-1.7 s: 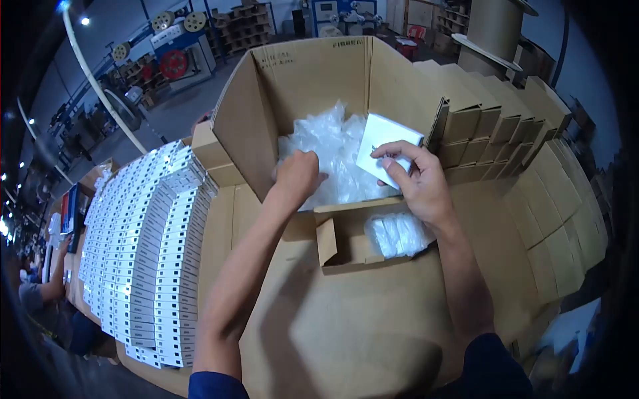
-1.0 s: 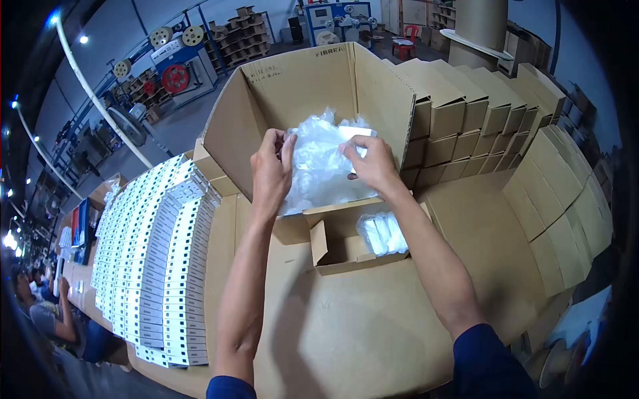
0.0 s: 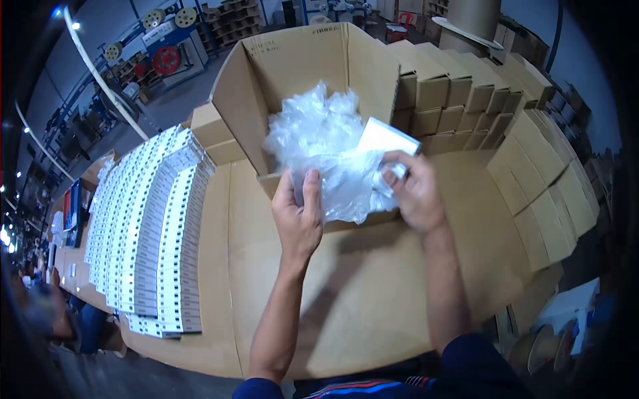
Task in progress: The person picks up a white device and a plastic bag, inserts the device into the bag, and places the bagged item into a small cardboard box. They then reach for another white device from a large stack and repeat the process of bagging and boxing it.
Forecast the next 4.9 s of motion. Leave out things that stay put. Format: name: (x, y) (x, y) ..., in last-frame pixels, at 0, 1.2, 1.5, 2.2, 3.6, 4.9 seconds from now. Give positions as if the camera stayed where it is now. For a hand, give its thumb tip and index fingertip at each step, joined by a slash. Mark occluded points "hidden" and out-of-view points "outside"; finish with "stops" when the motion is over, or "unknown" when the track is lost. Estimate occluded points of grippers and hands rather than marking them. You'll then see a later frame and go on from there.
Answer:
white square device: (385, 150) (368, 299) (368, 316) (390, 299) (342, 308) (345, 309)
clear plastic bag: (342, 185) (357, 327) (340, 333) (340, 316) (344, 330) (341, 310)
left hand: (313, 172)/(317, 173) (352, 324)/(349, 323) (323, 301)/(322, 301) (349, 332)/(323, 311) (332, 328)/(329, 309) (328, 317)/(322, 295)
right hand: (376, 174)/(377, 167) (356, 323)/(364, 314) (362, 338)/(367, 332) (384, 317)/(387, 306) (350, 292)/(359, 286) (353, 317)/(360, 291)

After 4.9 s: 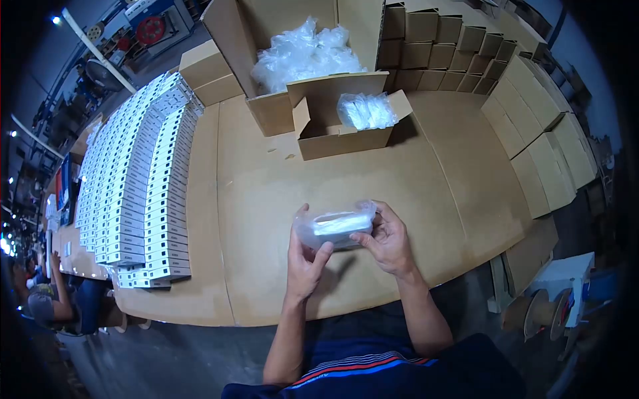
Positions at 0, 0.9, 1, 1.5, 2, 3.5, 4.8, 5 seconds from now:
white square device: (340, 226) (336, 235) (336, 236) (342, 234) (352, 150) (343, 120) stops
clear plastic bag: (336, 226) (333, 233) (334, 235) (340, 235) (347, 147) (344, 117) stops
left hand: (322, 234)/(315, 210) (300, 226)/(315, 225) (298, 227)/(309, 222) (336, 244)/(333, 233) (317, 191)/(303, 157) (296, 171)/(282, 129) (163, 110)/(160, 102) (168, 122)/(160, 114)
right hand: (350, 236)/(356, 206) (352, 243)/(346, 223) (354, 241)/(348, 226) (358, 235)/(358, 215) (376, 162)/(381, 151) (350, 138)/(351, 126) (178, 95)/(176, 75) (163, 100)/(167, 91)

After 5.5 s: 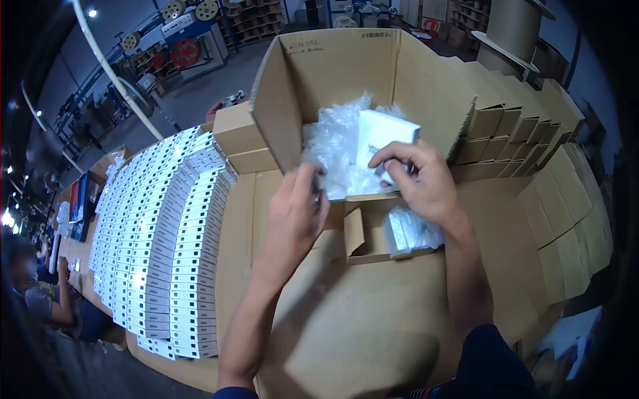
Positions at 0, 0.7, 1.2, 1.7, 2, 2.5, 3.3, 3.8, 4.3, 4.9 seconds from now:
white square device: (385, 145) (396, 107) (402, 116) (411, 182) (450, 242) (429, 317) (429, 329) (416, 334) (411, 326) (408, 332)
clear plastic bag: hidden (360, 136) (364, 132) (397, 225) (402, 273) (382, 336) (391, 341) (385, 324) (380, 337) (377, 344)
left hand: (323, 193)/(317, 178) (352, 137)/(346, 133) (334, 111)/(331, 115) (378, 193)/(365, 164) (324, 315)/(319, 298) (346, 329)/(342, 332) (383, 354)/(382, 352) (358, 334)/(352, 319) (373, 343)/(357, 338) (380, 360)/(371, 346)
right hand: (388, 164)/(374, 163) (379, 134)/(382, 118) (389, 131)/(389, 133) (408, 207)/(396, 199) (430, 267)/(427, 263) (411, 339)/(411, 334) (414, 352)/(416, 334) (408, 342)/(402, 339) (403, 341)/(397, 339) (399, 352)/(400, 344)

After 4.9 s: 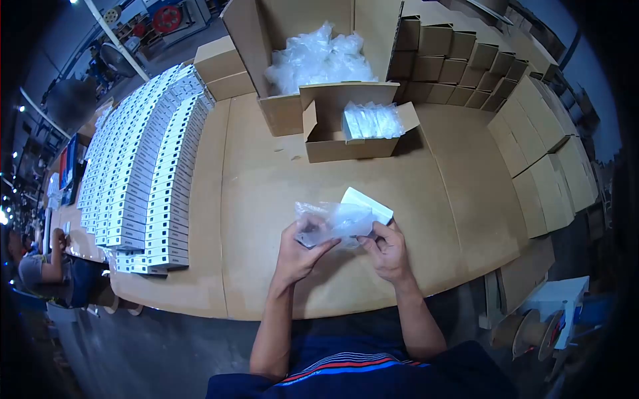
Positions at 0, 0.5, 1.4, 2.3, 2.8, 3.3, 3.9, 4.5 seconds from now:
white square device: (365, 212) (350, 193) (346, 229) (337, 232) (336, 234) (334, 238) (339, 236) (332, 237)
clear plastic bag: (333, 223) (343, 249) (342, 260) (332, 251) (332, 237) (333, 236) (336, 235) (331, 233)
left hand: (338, 243)/(327, 227) (344, 257)/(328, 238) (325, 243)/(316, 237) (311, 239)/(303, 241) (307, 234)/(301, 234) (311, 228)/(321, 224) (323, 232)/(329, 226) (302, 225)/(315, 223)
right hand: (359, 236)/(359, 227) (371, 197)/(392, 177) (354, 216)/(363, 205) (366, 229)/(362, 228) (344, 246)/(351, 214) (349, 234)/(342, 227) (359, 225)/(347, 222) (342, 251)/(338, 233)

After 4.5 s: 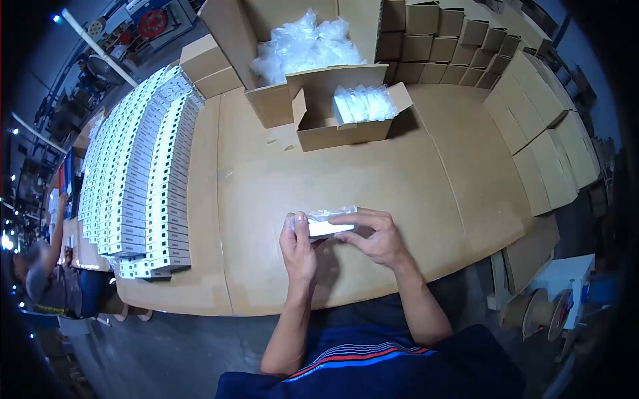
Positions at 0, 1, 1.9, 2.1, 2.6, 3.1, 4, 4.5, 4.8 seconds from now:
white square device: (329, 225) (327, 229) (328, 100) (331, 104) (330, 111) stops
clear plastic bag: (329, 221) (324, 230) (325, 95) (329, 100) (331, 108) stops
white square device: hidden hidden hidden hidden hidden (161, 76) (167, 96) outside (321, 1)
left hand: (297, 215)/(311, 212) (321, 235)/(321, 220) (308, 162)/(289, 125) (306, 163)/(287, 125) (295, 171)/(276, 133) (166, 93)/(155, 78) (172, 121)/(158, 111) (286, 34)/(286, 24) (295, 23)/(292, 16)
right hand: (340, 239)/(335, 221) (345, 238)/(338, 224) (330, 112)/(333, 104) (331, 113)/(336, 107) (331, 117)/(336, 117) (189, 97)/(179, 81) (168, 105)/(165, 106) (325, 13)/(314, 10) (304, 22)/(311, 7)

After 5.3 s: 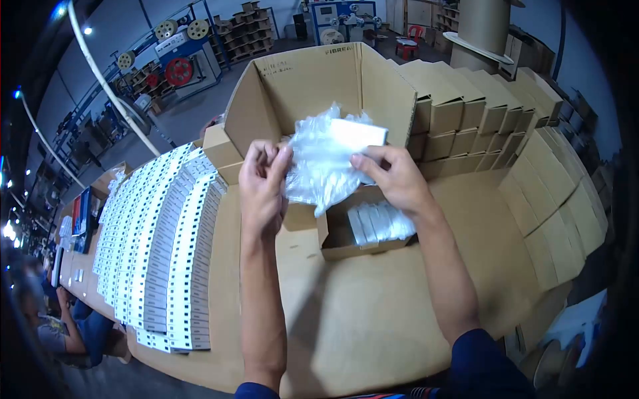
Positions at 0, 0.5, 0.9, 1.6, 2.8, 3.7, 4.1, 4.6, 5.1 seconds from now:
white square device: (357, 143) (373, 306) (388, 327) (388, 327) (393, 317) (357, 345) (370, 341) (361, 331) (353, 336)
clear plastic bag: (321, 175) (346, 337) (343, 350) (358, 349) (358, 334) (350, 354) (356, 350) (359, 357) (354, 349)
left hand: (287, 150)/(275, 157) (347, 339)/(336, 334) (295, 345)/(276, 334) (343, 322)/(338, 322) (350, 351)/(333, 333) (352, 358)/(349, 341) (358, 360)/(354, 341) (330, 339)/(349, 333) (325, 337)/(341, 327)
right hand: (350, 160)/(350, 167) (361, 335)/(365, 324) (370, 353)/(378, 346) (377, 351)/(381, 345) (381, 338)/(381, 331) (369, 350)/(384, 346) (383, 343)/(393, 339) (384, 328)/(378, 324) (377, 335)/(371, 314)

